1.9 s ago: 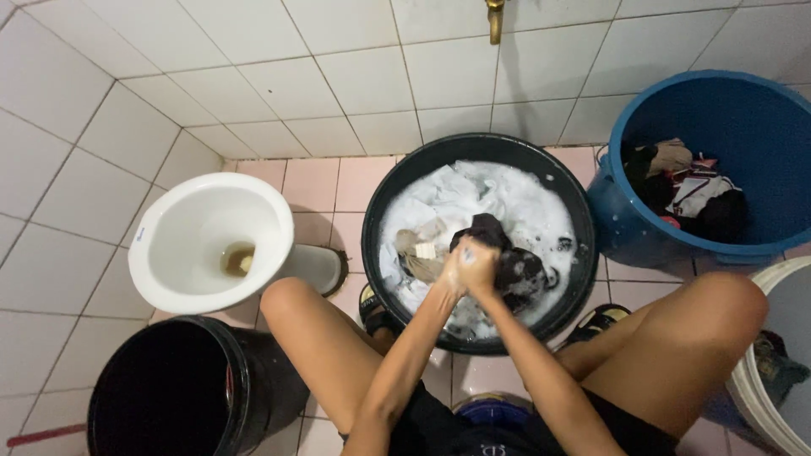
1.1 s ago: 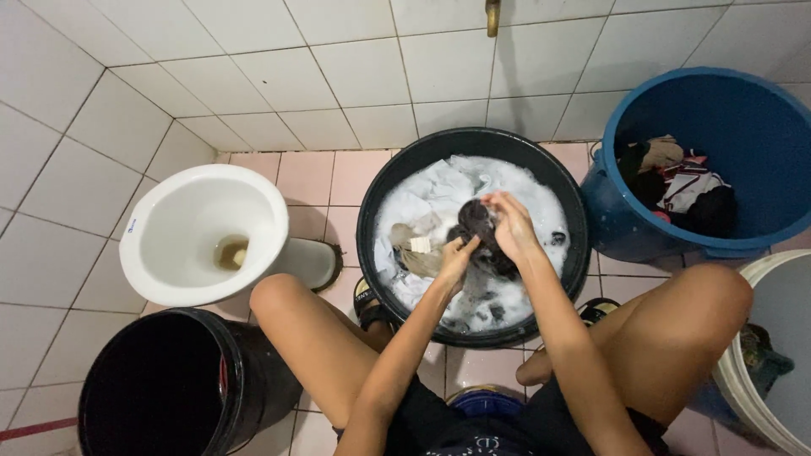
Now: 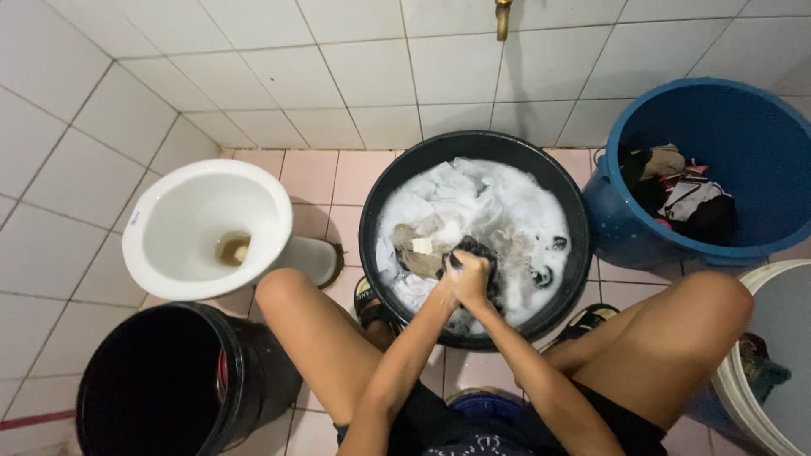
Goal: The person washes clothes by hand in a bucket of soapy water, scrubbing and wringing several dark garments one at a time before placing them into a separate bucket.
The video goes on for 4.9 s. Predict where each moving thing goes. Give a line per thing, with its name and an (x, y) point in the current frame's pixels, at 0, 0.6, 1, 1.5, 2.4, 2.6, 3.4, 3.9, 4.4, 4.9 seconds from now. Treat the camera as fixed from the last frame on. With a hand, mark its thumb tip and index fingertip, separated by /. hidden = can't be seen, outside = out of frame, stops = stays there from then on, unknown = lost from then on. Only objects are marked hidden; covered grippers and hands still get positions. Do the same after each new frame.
dark wet garment: (475, 263) (486, 245) (486, 268) (479, 273) (495, 267) (462, 268) (486, 250) (467, 258) (485, 256) (464, 251)
left hand: (475, 246)/(486, 252) (454, 203)/(469, 203) (460, 233)/(480, 235) (478, 240)/(491, 249) (456, 227)/(472, 230) (464, 236)/(476, 236) (441, 216)/(476, 217) (467, 237)/(485, 243) (469, 223)/(492, 234) (452, 226)/(479, 226)
right hand: (456, 258)/(460, 257) (508, 262)/(509, 234) (449, 245)/(461, 252) (472, 202)/(484, 210) (446, 244)/(455, 250) (466, 231)/(468, 236) (522, 234)/(510, 235) (473, 239)/(474, 236) (499, 217)/(499, 207) (480, 236)/(470, 234)

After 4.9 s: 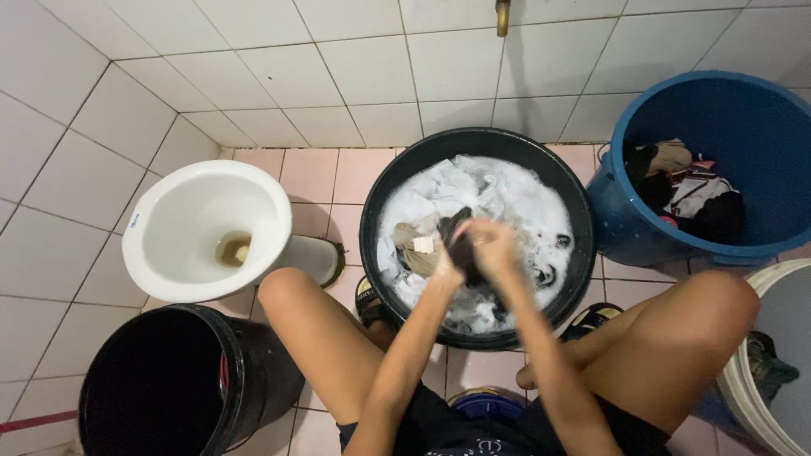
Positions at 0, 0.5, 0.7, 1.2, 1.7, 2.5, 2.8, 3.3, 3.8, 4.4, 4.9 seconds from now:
dark wet garment: (461, 246) (475, 256) (471, 262) (472, 255) (482, 276) (534, 233) (517, 266) (505, 260) (485, 263) (470, 250) (478, 258)
left hand: (449, 221)/(477, 220) (463, 237)/(474, 235) (441, 232)/(448, 228) (446, 212)/(467, 224) (474, 237)/(488, 247) (507, 288)/(504, 266) (511, 264)/(507, 260) (452, 218)/(473, 220) (494, 238)/(512, 248) (422, 212)/(446, 203) (469, 237)/(485, 236)
right hand: (476, 230)/(467, 229) (446, 255)/(449, 260) (502, 244)/(507, 246) (509, 237)/(510, 225) (483, 206)/(488, 211) (568, 171)/(570, 182) (539, 205)/(533, 189) (466, 228)/(470, 226) (458, 195)/(468, 188) (505, 232)/(498, 236) (456, 241)/(461, 241)

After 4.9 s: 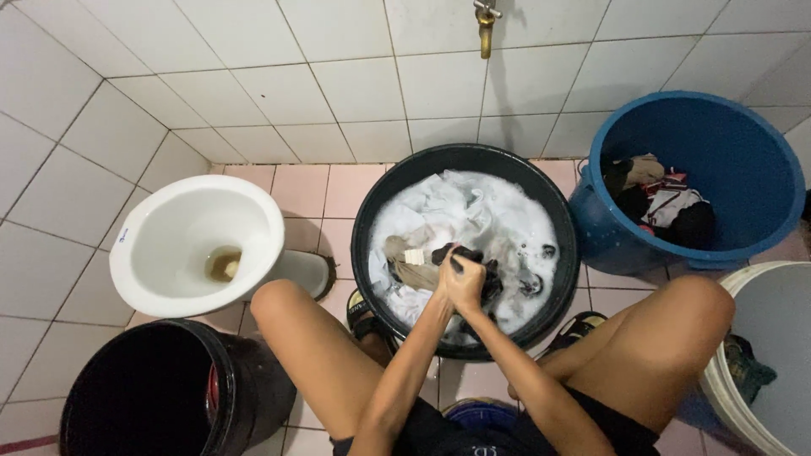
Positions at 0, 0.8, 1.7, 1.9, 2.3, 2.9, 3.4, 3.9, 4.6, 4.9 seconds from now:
dark wet garment: (471, 270) (462, 263) (480, 279) (466, 253) (464, 245) (465, 270) (454, 248) (487, 257) (471, 243) (467, 273)
left hand: (462, 250)/(478, 249) (434, 228)/(445, 230) (458, 244)/(477, 245) (473, 237)/(485, 236) (417, 217)/(439, 212) (433, 257)/(442, 252) (458, 243)/(465, 245) (464, 247)/(461, 239) (405, 223)/(431, 210) (448, 248)/(465, 249)
right hand: (451, 253)/(455, 253) (493, 262)/(492, 246) (485, 237)/(491, 230) (493, 256)/(492, 236) (501, 250)/(497, 240) (433, 254)/(440, 253) (486, 213)/(476, 221) (517, 245)/(513, 234) (523, 242)/(514, 227) (435, 264)/(443, 263)

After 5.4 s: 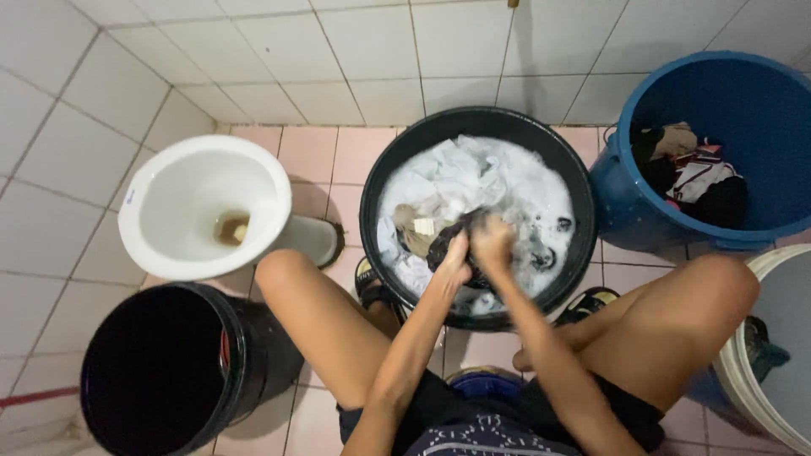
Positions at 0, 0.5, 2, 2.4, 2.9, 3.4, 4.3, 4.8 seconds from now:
dark wet garment: (465, 247) (494, 237) (479, 215) (478, 245) (512, 226) (486, 218) (487, 247) (503, 235)
left hand: (481, 225)/(484, 228) (486, 225)/(491, 225) (432, 183)/(457, 181) (461, 219)/(480, 222) (499, 190)/(521, 193) (474, 201)/(480, 202) (464, 226)/(456, 222) (475, 222)/(489, 219)
right hand: (479, 215)/(486, 221) (504, 264)/(503, 223) (498, 238)/(495, 225) (447, 243)/(454, 246) (492, 238)/(489, 215) (495, 221)/(500, 212) (516, 220)/(503, 215) (525, 224)/(511, 222)

